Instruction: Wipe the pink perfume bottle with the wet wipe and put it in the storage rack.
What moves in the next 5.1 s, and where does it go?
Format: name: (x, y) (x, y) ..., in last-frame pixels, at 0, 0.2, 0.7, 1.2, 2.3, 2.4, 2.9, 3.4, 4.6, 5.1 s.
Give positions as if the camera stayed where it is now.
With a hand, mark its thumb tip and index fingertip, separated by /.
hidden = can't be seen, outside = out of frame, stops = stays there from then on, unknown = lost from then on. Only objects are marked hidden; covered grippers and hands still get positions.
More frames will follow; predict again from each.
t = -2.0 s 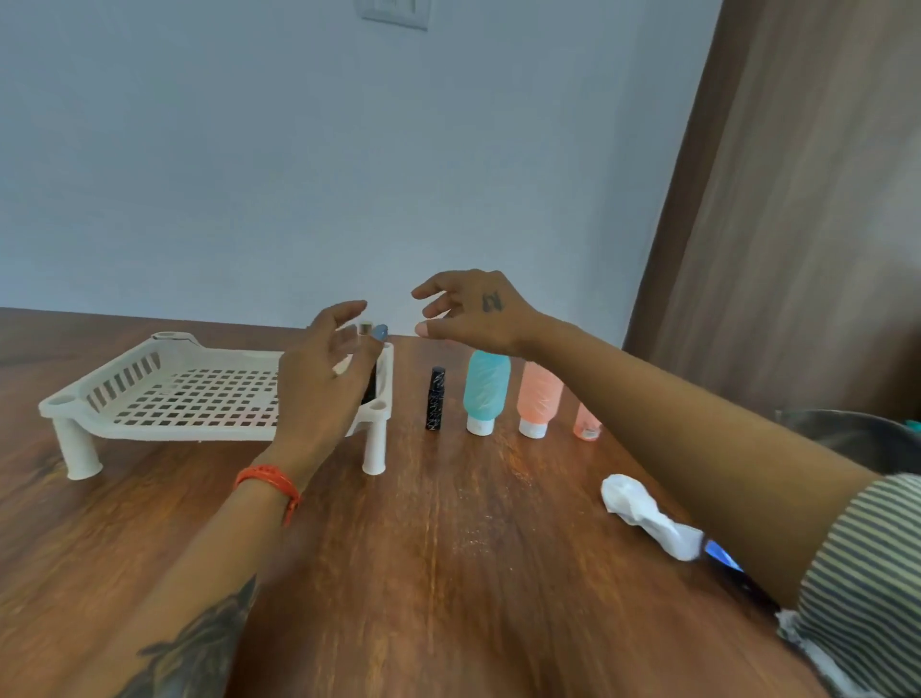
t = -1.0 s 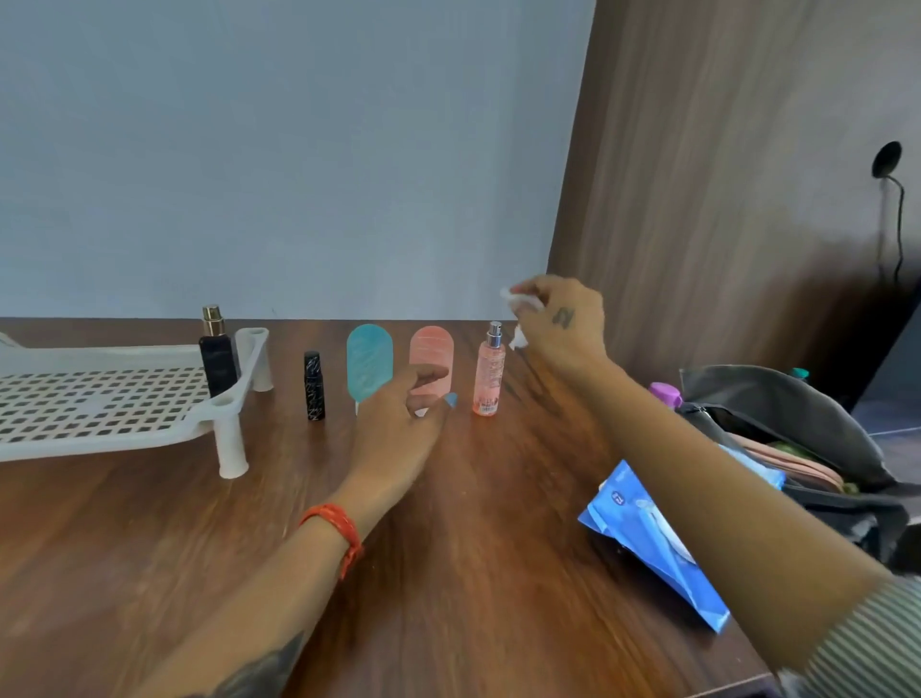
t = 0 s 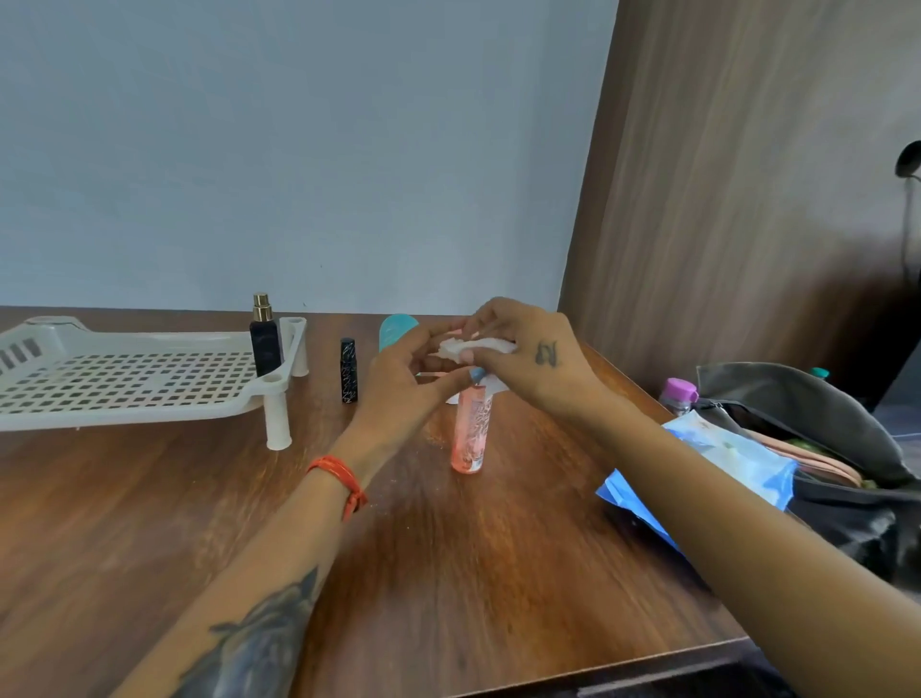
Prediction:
pink perfume spray bottle: (472, 420) (468, 418) (462, 411) (463, 410) (454, 414) (453, 414) (451, 413) (451, 413) (444, 407) (439, 403)
white wet wipe: (478, 360) (470, 358) (472, 383) (487, 396) (467, 386) (473, 385) (471, 399) (469, 394) (455, 412) (451, 426)
left hand: (481, 369)/(469, 322) (474, 366)/(467, 316) (454, 356)/(458, 337) (459, 360)/(452, 340) (445, 364)/(446, 333) (445, 366)/(449, 335) (444, 365)/(443, 338) (442, 365)/(444, 338) (433, 364)/(431, 339) (432, 362)/(427, 340)
right hand: (462, 339)/(463, 329) (469, 335)/(474, 333) (487, 376)/(480, 359) (492, 380)/(484, 369) (474, 386)/(465, 370) (475, 389)/(466, 370) (482, 392)/(468, 385) (464, 398)/(466, 383) (452, 417)/(456, 406) (459, 439)/(453, 433)

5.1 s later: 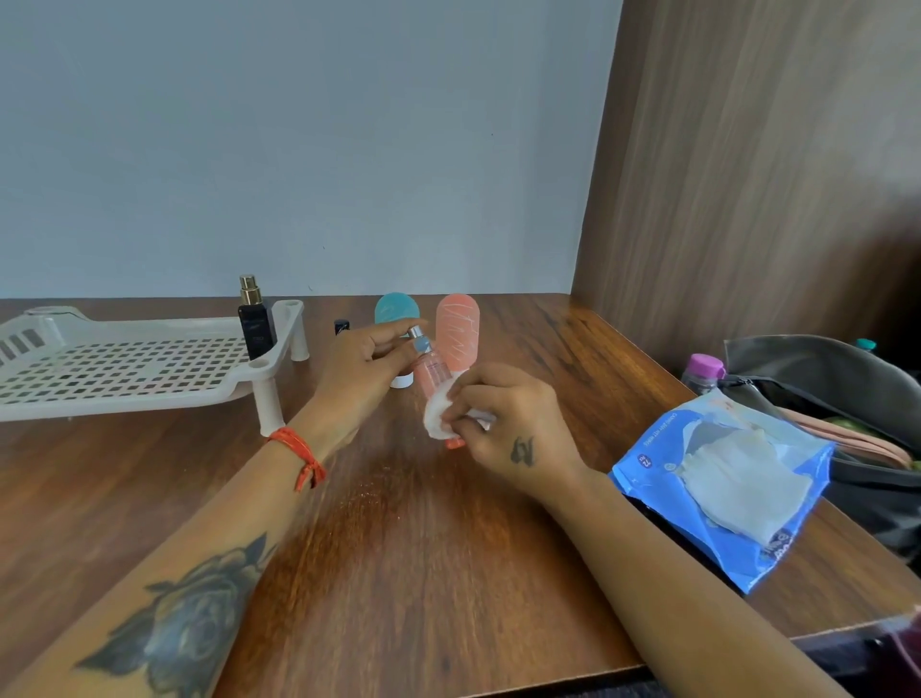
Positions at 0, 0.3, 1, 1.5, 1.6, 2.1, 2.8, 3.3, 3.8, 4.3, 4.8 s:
pink perfume spray bottle: (436, 386) (438, 388) (438, 388) (448, 396) (447, 392) (452, 393) (446, 396) (450, 395) (447, 395) (447, 394) (456, 402)
white wet wipe: (443, 410) (451, 404) (463, 404) (449, 372) (463, 383) (471, 374) (439, 373) (446, 368) (461, 371) (473, 383) (460, 385)
left hand: (426, 343)/(422, 320) (423, 343)/(419, 318) (423, 341)/(422, 314) (436, 342)/(446, 311) (437, 341)/(440, 312) (445, 347)/(453, 314) (436, 345)/(444, 309) (443, 344)/(451, 312) (439, 342)/(454, 315) (438, 343)/(452, 314) (434, 353)/(443, 327)
right hand: (456, 423)/(449, 418) (460, 411)/(454, 403) (469, 409)/(463, 400) (469, 380)/(457, 353) (473, 381)/(464, 374) (479, 369)/(470, 351) (456, 374)/(447, 360) (462, 362)/(455, 350) (466, 359)/(458, 343) (471, 369)/(465, 358) (471, 374)/(460, 368)

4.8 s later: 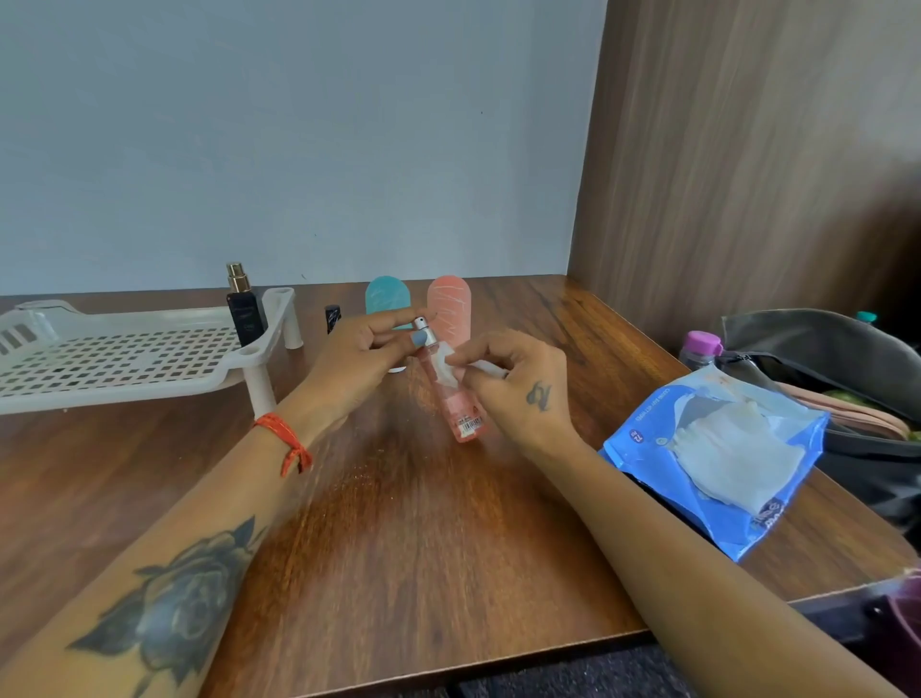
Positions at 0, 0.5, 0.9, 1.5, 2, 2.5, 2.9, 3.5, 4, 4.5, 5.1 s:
pink perfume spray bottle: (448, 383) (437, 381) (431, 378) (427, 369) (430, 379) (435, 379) (436, 379) (434, 379) (426, 376) (425, 377) (411, 368)
white wet wipe: (450, 366) (440, 376) (427, 371) (429, 392) (430, 358) (443, 356) (429, 352) (448, 350) (452, 380) (448, 377) (412, 400)
left hand: (424, 335)/(432, 309) (423, 329)/(424, 294) (425, 321)/(419, 295) (424, 318)/(415, 292) (428, 318)/(421, 299) (430, 318)/(421, 293) (422, 321)/(413, 293) (426, 322)/(426, 291) (415, 322)/(410, 301) (408, 316)/(399, 301) (399, 313)/(391, 307)
right hand: (461, 355)/(450, 349) (449, 377)/(444, 369) (439, 379)/(434, 366) (445, 396)/(429, 382) (434, 373)/(424, 358) (448, 359)/(441, 344) (439, 350)/(436, 336) (453, 346)/(441, 323) (450, 368)/(439, 356) (461, 367)/(443, 360) (438, 422)/(416, 412)

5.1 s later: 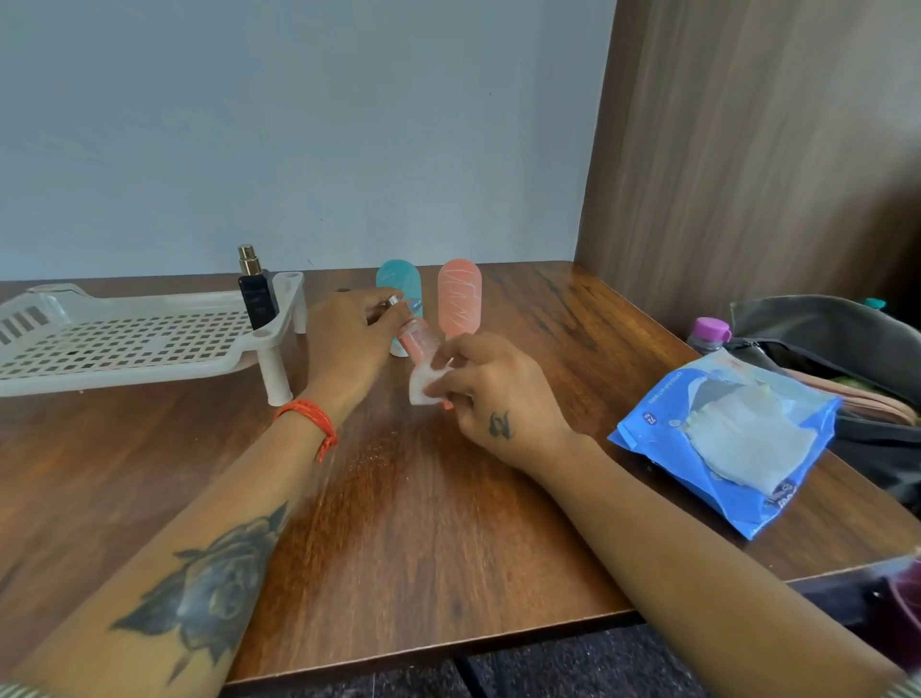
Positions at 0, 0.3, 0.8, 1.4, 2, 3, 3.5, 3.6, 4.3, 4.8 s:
pink perfume spray bottle: (424, 351) (429, 355) (432, 355) (413, 319) (426, 324) (445, 353) (454, 356) (452, 356) (454, 359) (449, 363)
white wet wipe: (426, 383) (445, 358) (472, 372) (455, 323) (483, 351) (463, 362) (477, 330) (466, 321) (476, 337) (473, 346)
left hand: (412, 296)/(404, 291) (412, 297)/(402, 280) (413, 301)/(406, 280) (369, 295)/(373, 289) (400, 276)/(411, 258) (436, 303)/(452, 280) (452, 309)/(460, 278) (450, 308)/(458, 276) (449, 298)/(458, 274) (450, 299)/(457, 275)
right hand: (451, 404)/(430, 395) (462, 377)/(446, 365) (462, 367)/(457, 359) (467, 341)/(468, 326) (496, 323)/(487, 302) (474, 359)/(463, 354) (483, 317)/(475, 301) (479, 320)/(468, 310) (483, 322)/(467, 307) (478, 325)/(463, 302)

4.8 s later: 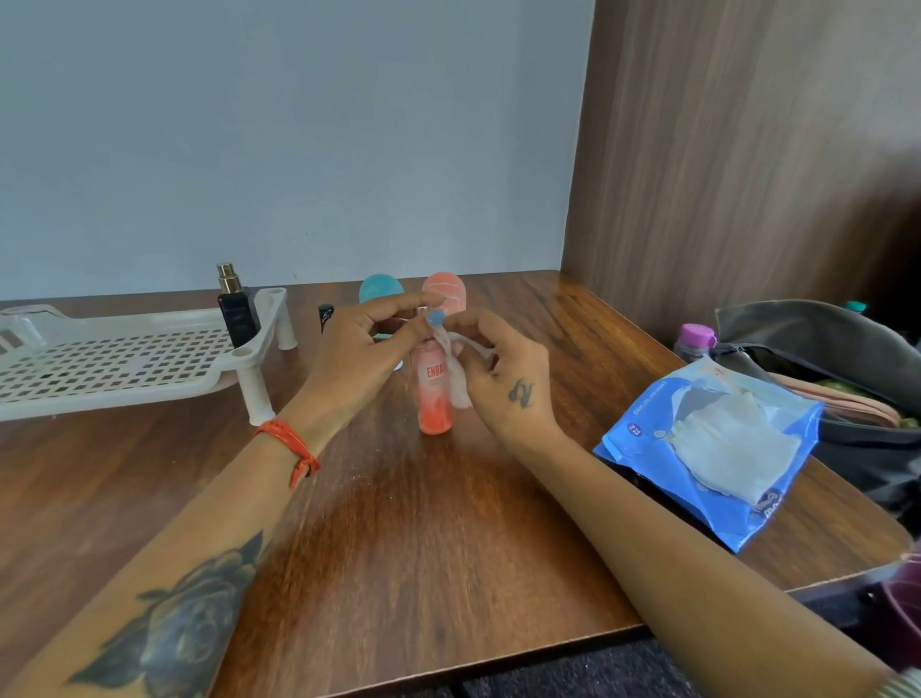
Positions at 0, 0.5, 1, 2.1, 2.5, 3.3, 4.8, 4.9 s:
pink perfume spray bottle: (432, 379) (423, 374) (418, 366) (406, 337) (420, 364) stops
white wet wipe: (456, 360) (442, 373) (429, 419) (451, 395) (470, 368) (449, 329) (491, 408) (491, 408)
left hand: (432, 313)/(438, 290) (424, 314)/(421, 288) (418, 312)/(412, 291) (367, 282)/(367, 268) (413, 307)/(410, 279) (444, 336)/(422, 296) (440, 329)/(413, 281) (435, 327)/(409, 282)
right hand: (461, 339)/(445, 316) (447, 374)/(425, 358) (447, 421)/(423, 415) (447, 369)/(448, 364) (468, 331)/(475, 326) (412, 294)/(424, 309) (416, 307)/(415, 285) (409, 318)/(400, 300)

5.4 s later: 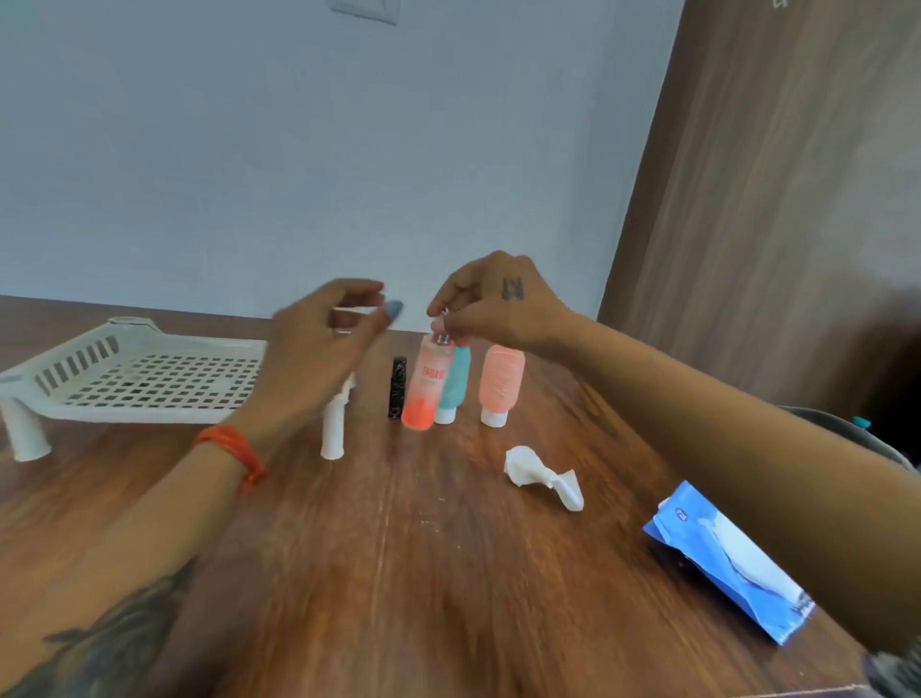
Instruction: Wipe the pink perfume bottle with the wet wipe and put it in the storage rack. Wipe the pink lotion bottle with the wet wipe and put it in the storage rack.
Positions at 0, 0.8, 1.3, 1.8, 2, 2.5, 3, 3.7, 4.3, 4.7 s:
pink perfume spray bottle: (429, 376) (278, 347) stops
white wet wipe: (543, 475) (543, 475) (543, 475) (543, 475) (543, 475) (543, 475) (529, 454) (534, 394) (546, 407) (522, 371)
pink lotion bottle with white cap: (501, 383) (501, 383) (501, 383) (501, 383) (501, 383) (501, 383) (501, 383) (500, 401) (504, 424) (510, 425)
left hand: (396, 300)/(386, 281) (243, 314)/(247, 316) (239, 314)/(240, 314) (238, 315)/(236, 312) (245, 308)/(234, 298) (427, 335)/(413, 290) (491, 399)/(494, 379) (469, 378)/(474, 357) (513, 446)/(523, 370) (525, 451)/(523, 372)
right hand: (443, 323)/(433, 316) (275, 297)/(268, 295) (280, 295)/(286, 291) (268, 296)/(267, 280) (274, 282)/(280, 260) (461, 337)/(462, 310) (541, 451)/(522, 450) (495, 360)/(507, 368) (508, 384)/(509, 379) (542, 382)/(540, 359)

